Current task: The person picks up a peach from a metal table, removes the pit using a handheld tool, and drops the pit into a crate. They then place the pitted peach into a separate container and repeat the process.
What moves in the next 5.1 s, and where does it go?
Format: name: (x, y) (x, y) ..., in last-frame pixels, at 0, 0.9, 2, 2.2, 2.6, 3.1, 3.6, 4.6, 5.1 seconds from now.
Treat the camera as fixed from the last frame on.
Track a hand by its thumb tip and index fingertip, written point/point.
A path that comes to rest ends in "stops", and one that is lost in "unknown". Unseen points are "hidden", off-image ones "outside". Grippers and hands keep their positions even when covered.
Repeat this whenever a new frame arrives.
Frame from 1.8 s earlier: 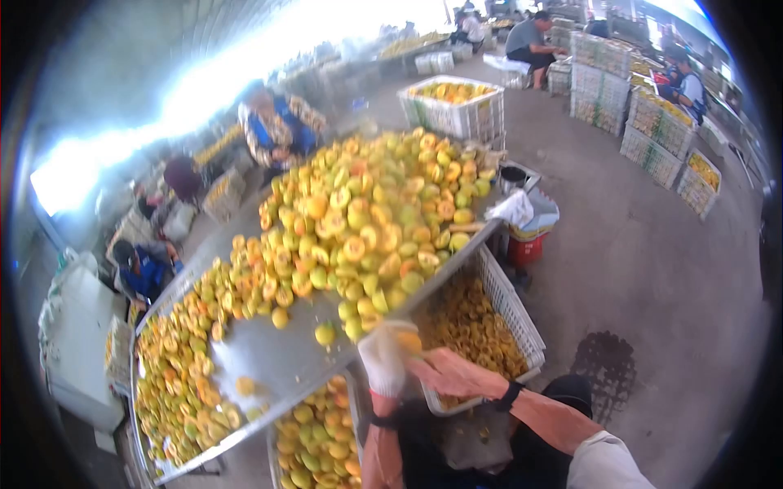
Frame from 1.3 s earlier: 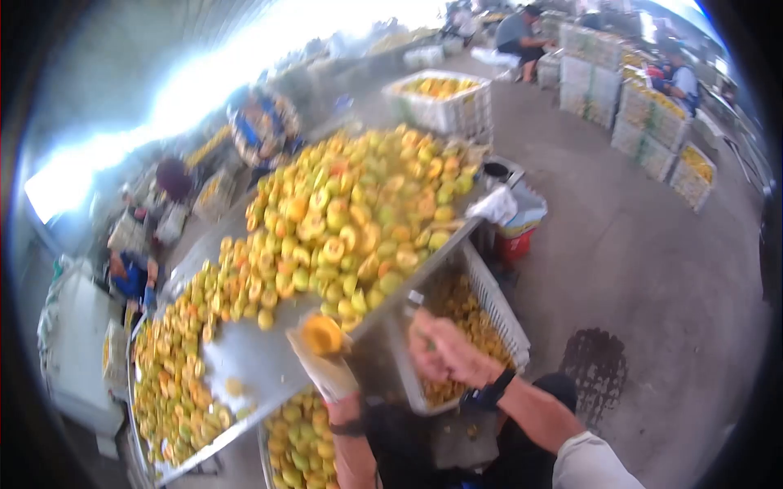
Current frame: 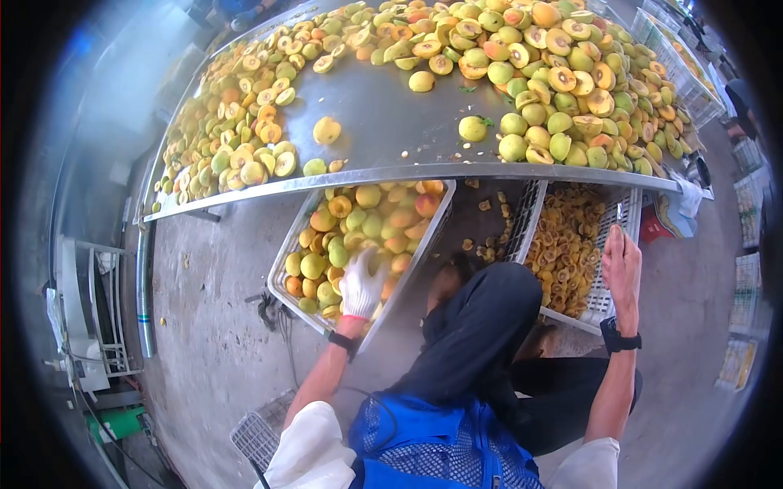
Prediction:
green-handled pitting tool: (618, 222) (607, 221) (609, 222) (609, 223) (623, 193) (627, 196) (607, 212) (625, 258) (608, 261)
yellow peach half: hidden (474, 54) (470, 70) (481, 70) (597, 127) (651, 175) (663, 192) (488, 269) (359, 324)
left hand: (385, 266)/(373, 251) (455, 175)/(457, 159) (477, 76)/(457, 71) (473, 68)/(470, 75) (574, 118)/(578, 121) (625, 149)/(628, 150) (633, 151)/(632, 174) (472, 248)/(483, 234) (368, 321)/(367, 316)
right hand: (615, 228)/(612, 252) (603, 229)/(605, 238) (606, 229)/(620, 241) (603, 227)/(617, 240) (619, 198)/(623, 207) (622, 205)/(626, 210) (600, 214)/(593, 210) (623, 260)/(624, 274) (602, 260)/(607, 268)

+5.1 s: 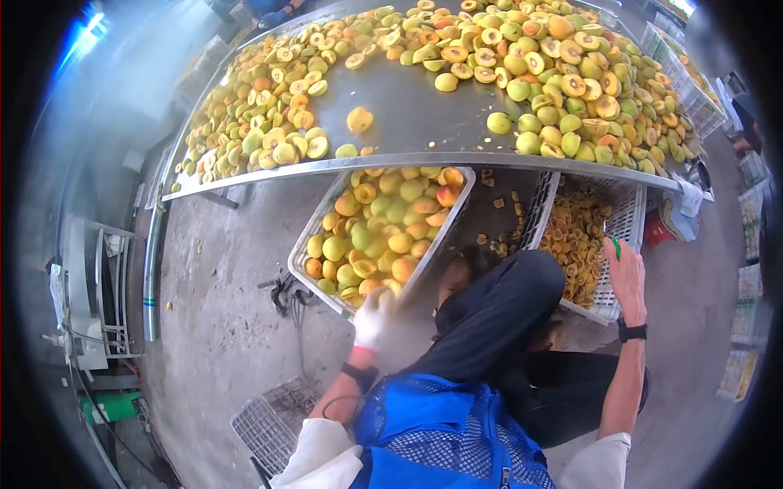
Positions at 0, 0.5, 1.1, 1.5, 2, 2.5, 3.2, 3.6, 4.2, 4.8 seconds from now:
green-handled pitting tool: (614, 244) (636, 245) (591, 201) (603, 198) (606, 196) (619, 201) (629, 192) (614, 193) (628, 212) (632, 208)
orange peach half: hidden hidden hidden hidden (443, 51) (477, 76) (626, 173) (618, 174) (635, 200) (629, 195)
left hand: (389, 297)/(387, 294) (373, 216)/(355, 201) (415, 147)/(414, 133) (453, 56)/(446, 54) (457, 56)/(445, 53) (474, 68)/(472, 70) (616, 123)/(634, 160) (606, 123)/(625, 163) (647, 166)/(639, 203) (633, 158)/(638, 194)
right hand: (609, 243)/(613, 252) (632, 244)/(636, 254) (587, 206)/(602, 217) (595, 204)/(611, 212) (601, 199)/(616, 210) (614, 207)/(625, 218) (626, 198)/(635, 209) (610, 199)/(621, 208) (632, 217)/(631, 257) (634, 212)/(626, 249)

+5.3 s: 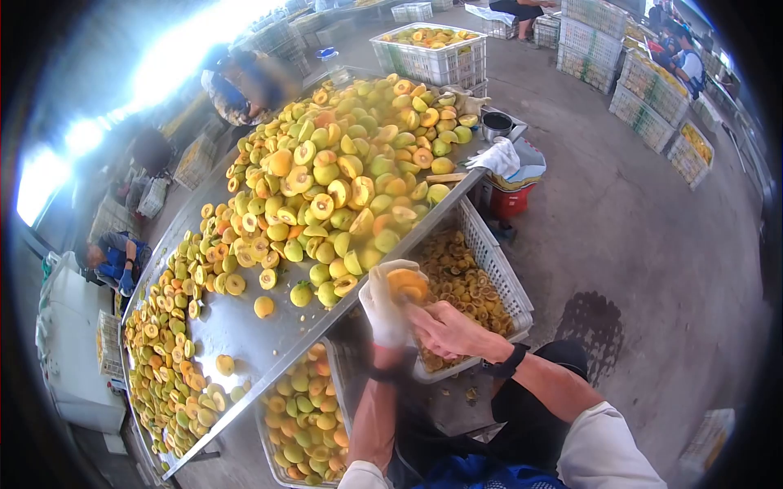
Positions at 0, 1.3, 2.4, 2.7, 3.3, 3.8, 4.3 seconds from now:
green-handled pitting tool: (410, 306) (436, 291) (427, 280) (407, 291) (393, 292) (374, 318) (405, 302)
orange peach half: (406, 287) (360, 449) (311, 461) hidden hidden hidden hidden
yellow-green peach half: (301, 295) (301, 295) (301, 295) (301, 295) (302, 293) (347, 317) (389, 294)
left hand: (368, 268)/(408, 266) (370, 449)/(356, 442) (317, 460)/(312, 455) (285, 359)/(280, 350) (307, 299)/(296, 287) (337, 312)/(355, 298) (354, 287)/(387, 271)
right hand: (403, 309)/(429, 340) (430, 284)/(443, 308) (425, 288)/(436, 309) (407, 303)/(420, 313) (394, 303)/(404, 296) (379, 332)/(393, 324) (400, 316)/(413, 308)

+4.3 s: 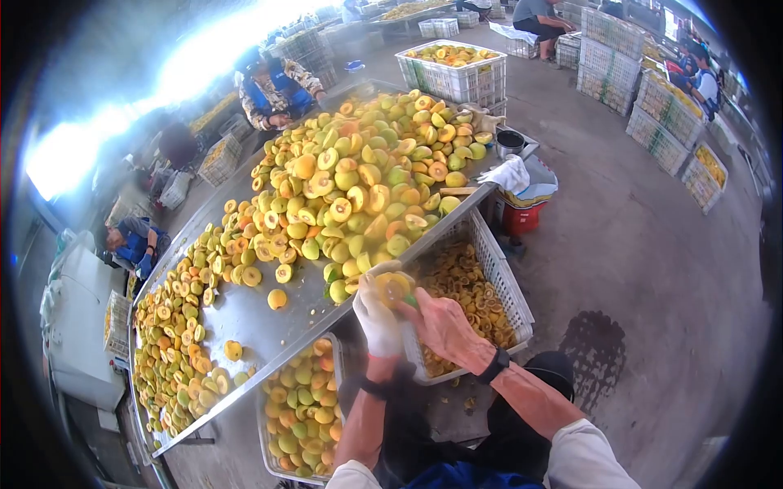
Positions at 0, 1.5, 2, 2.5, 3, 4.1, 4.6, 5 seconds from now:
green-handled pitting tool: (407, 297) (403, 313) (429, 287) (419, 302) (415, 300) (402, 291) (404, 280) (397, 290)
yellow-green peach half: (393, 289) (395, 296) (298, 343) (314, 465) hidden hidden hidden hidden
left hand: (361, 277)/(392, 267) (365, 273)/(402, 285) (263, 343)/(293, 325) (321, 467)/(309, 460) (334, 472)/(322, 465) (286, 279)/(280, 273) (315, 251)/(299, 240) (317, 262)/(304, 246)
right hand: (401, 309)/(414, 304) (401, 323)/(402, 341) (427, 293)/(435, 323) (413, 296)/(428, 321) (409, 297)/(426, 320) (399, 303)/(415, 313) (401, 288)/(415, 299) (394, 297)/(410, 307)

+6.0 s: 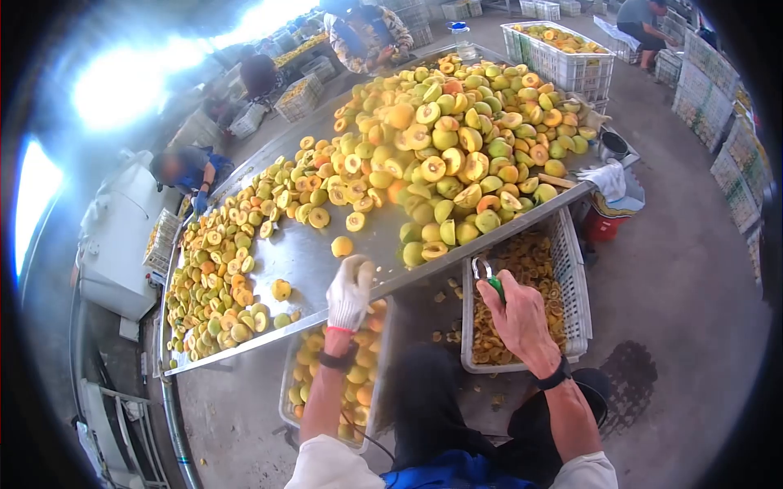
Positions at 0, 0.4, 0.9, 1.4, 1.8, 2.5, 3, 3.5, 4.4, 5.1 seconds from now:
green-handled pitting tool: (488, 278) (478, 274) (470, 270) (465, 275) (496, 279) (494, 287) (515, 313) (522, 309) (577, 285) (576, 288)
yellow peach half with pit: (362, 271) (337, 293) (331, 292) (324, 291) stops
yellow-orange peach half: (341, 247) (341, 247) (345, 245) (444, 260) (486, 264) (482, 252) (379, 353) (365, 428) (299, 414) hidden
left hand: (366, 264)/(365, 262) (338, 279)/(335, 282) (352, 250)/(343, 232) (424, 253)/(449, 239) (464, 243)/(494, 237) (452, 228)/(487, 234) (380, 359)/(379, 337) (372, 431)/(363, 423) (307, 415)/(292, 409) (293, 412)/(279, 405)
right hand: (481, 288)/(496, 292) (473, 283)/(487, 286) (466, 280)/(477, 275) (464, 285)/(478, 289) (493, 289)/(492, 285) (495, 285)/(508, 321) (510, 320)/(529, 323) (515, 316)/(528, 314) (571, 290)/(587, 301) (570, 291)/(584, 301)

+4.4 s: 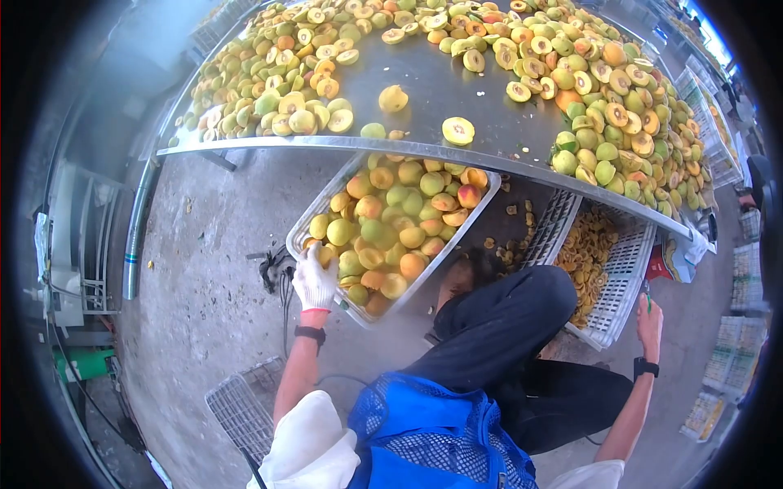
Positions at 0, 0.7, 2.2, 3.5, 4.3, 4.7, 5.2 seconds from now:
green-handled pitting tool: (647, 295) (644, 296) (644, 249) (645, 247) (670, 274) (674, 286) (668, 291)
yellow-green peach half: (519, 90) (519, 90) (523, 96) (681, 232) (673, 228) (640, 225) (447, 302)
left hand: (334, 260)/(317, 245) (309, 247)/(296, 231) (532, 101)/(517, 84) (683, 196)/(682, 224) (670, 197)/(685, 212) (639, 208)/(649, 201) (456, 311)/(453, 287)
right hand: (643, 295)/(643, 313) (641, 296)/(640, 311) (642, 257)/(649, 265) (646, 249)/(642, 247) (665, 278)/(658, 282) (672, 283)/(668, 294) (664, 288)/(662, 296)

